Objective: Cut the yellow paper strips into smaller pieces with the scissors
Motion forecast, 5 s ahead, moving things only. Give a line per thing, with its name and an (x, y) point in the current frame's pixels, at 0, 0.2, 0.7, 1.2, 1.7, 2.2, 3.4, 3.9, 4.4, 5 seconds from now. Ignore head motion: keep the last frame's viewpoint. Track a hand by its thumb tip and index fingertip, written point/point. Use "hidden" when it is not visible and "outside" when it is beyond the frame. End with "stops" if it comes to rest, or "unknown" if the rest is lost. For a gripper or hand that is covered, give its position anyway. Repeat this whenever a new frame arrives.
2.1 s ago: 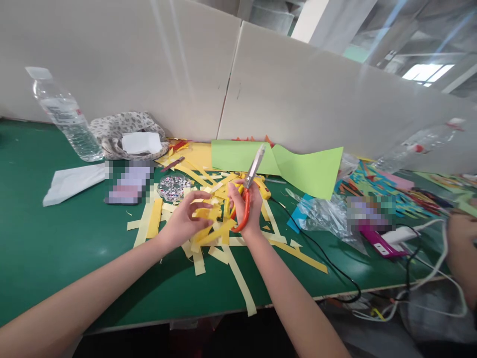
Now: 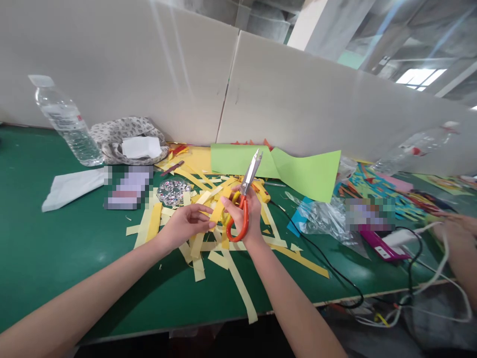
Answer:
scissors with orange and yellow handles: (244, 194) (244, 195) (234, 199) (223, 206) (221, 204) (211, 208) stops
yellow paper strip: (219, 209) (218, 211) (214, 214) (202, 203) (196, 203) (197, 204) stops
left hand: (214, 226)/(213, 215) (214, 227)/(213, 215) (214, 219)/(214, 220) (200, 197)/(200, 199) (192, 191)/(189, 191) (192, 193)/(188, 193) (195, 195)/(192, 197) stops
right hand: (222, 198)/(233, 191) (223, 197)/(234, 191) (213, 210)/(222, 199) (210, 213)/(214, 204) (204, 214)/(216, 199) (199, 215)/(210, 203) (200, 218)/(210, 207) (197, 220)/(211, 209) stops

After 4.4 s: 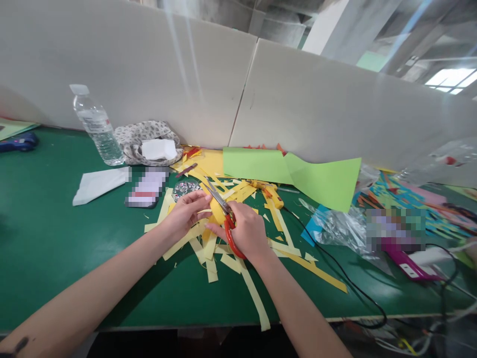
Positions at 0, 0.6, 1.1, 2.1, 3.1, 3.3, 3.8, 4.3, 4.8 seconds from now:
scissors with orange and yellow handles: (227, 212) (228, 212) (228, 211) (228, 212) (232, 210) (235, 209) (242, 206) (243, 204) (229, 208)
left hand: (211, 197)/(209, 199) (211, 198)/(209, 197) (207, 192)/(204, 194) (210, 194)/(209, 196) (214, 199)/(212, 200) (211, 196)/(209, 197) (219, 209)/(214, 206) (221, 211)/(216, 207) (208, 196)/(204, 196)
right hand: (212, 222)/(226, 212) (211, 223)/(225, 213) (209, 225)/(225, 212) (209, 226)/(225, 213) (215, 219)/(228, 208) (218, 218)/(228, 208) (223, 216)/(232, 205) (224, 214)/(232, 203) (215, 222)/(227, 205)

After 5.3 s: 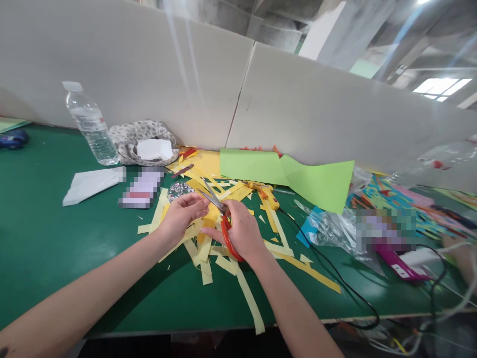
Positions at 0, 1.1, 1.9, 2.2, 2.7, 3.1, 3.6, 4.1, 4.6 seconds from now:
scissors with orange and yellow handles: (224, 211) (224, 213) (224, 213) (230, 209) (233, 207) (232, 209) (224, 211) stops
right hand: (211, 223)/(221, 211) (207, 227)/(222, 216) (208, 224)/(222, 214) (215, 215)/(226, 209) (218, 216)/(224, 210) (217, 215)/(224, 209) (208, 223)/(221, 211) stops

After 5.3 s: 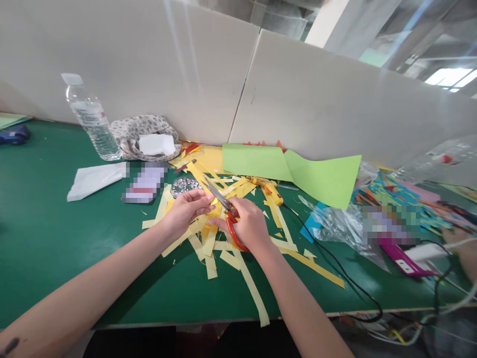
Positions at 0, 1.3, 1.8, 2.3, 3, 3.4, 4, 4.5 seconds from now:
scissors with orange and yellow handles: (227, 207) (248, 198) (248, 198) (230, 205) (248, 199) (259, 193) (229, 204) (228, 207)
yellow paper strip: (214, 202) (216, 200) (217, 200) (216, 202) (221, 207) (222, 196) (214, 198) (215, 201)
left hand: (213, 197)/(209, 199) (208, 189)/(205, 193) (213, 195)/(212, 199) (214, 196)/(213, 199) (220, 210)/(217, 211) (222, 211)/(223, 204) (211, 193)/(209, 195) (213, 194)/(212, 197)
right hand: (213, 218)/(227, 210) (228, 207)/(237, 198) (226, 206)/(236, 198) (213, 218)/(225, 202) (230, 208)/(237, 198) (237, 199)/(246, 191) (214, 215)/(226, 202) (211, 219)/(225, 209)

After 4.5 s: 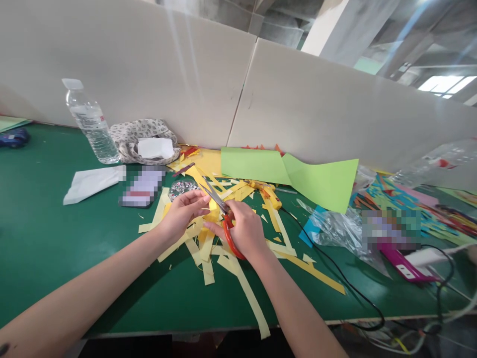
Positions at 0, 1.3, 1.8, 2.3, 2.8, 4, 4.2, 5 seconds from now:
scissors with orange and yellow handles: (226, 211) (227, 210) (226, 211) (245, 202) (253, 196) (242, 202) (248, 201) (250, 199)
left hand: (211, 198)/(209, 200) (209, 199)/(207, 200) (209, 199)/(208, 200) (208, 197)/(204, 198) (215, 214)/(207, 213) (215, 196)/(210, 198) (211, 195)/(206, 199) (216, 201)/(212, 204)
right hand: (209, 223)/(223, 213) (207, 223)/(223, 210) (209, 221)/(224, 213) (227, 204)/(239, 198) (241, 198)/(250, 191) (228, 210)/(234, 200) (233, 205)/(239, 199) (233, 201)/(234, 199)

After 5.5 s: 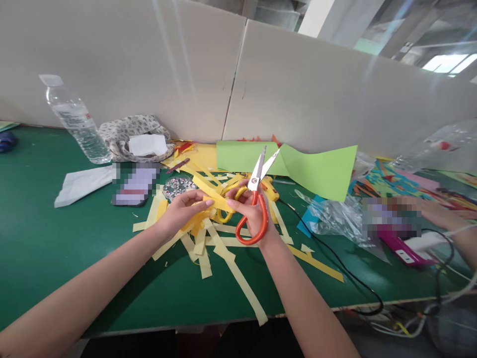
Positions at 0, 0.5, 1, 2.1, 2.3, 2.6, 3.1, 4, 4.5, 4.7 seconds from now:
scissors with orange and yellow handles: (253, 187) (248, 187) (238, 192) (251, 187) (256, 186) (263, 184) (264, 184) (245, 191) (240, 193) (239, 192)
left hand: (213, 201)/(209, 203) (203, 192)/(197, 195) (204, 192)/(204, 189) (199, 186)/(203, 193) (202, 191)/(202, 191) (206, 196)/(204, 195) (206, 196)/(204, 197) (214, 208)/(212, 209) (218, 217)/(215, 216) (216, 211)/(214, 211)
right hand: (229, 200)/(240, 186) (225, 202)/(236, 189) (217, 209)/(227, 198) (231, 195)/(240, 189) (234, 194)/(243, 188) (240, 189)/(251, 185) (240, 188)/(251, 184) (223, 198)/(235, 192) (220, 206)/(229, 196) (219, 205)/(229, 194)

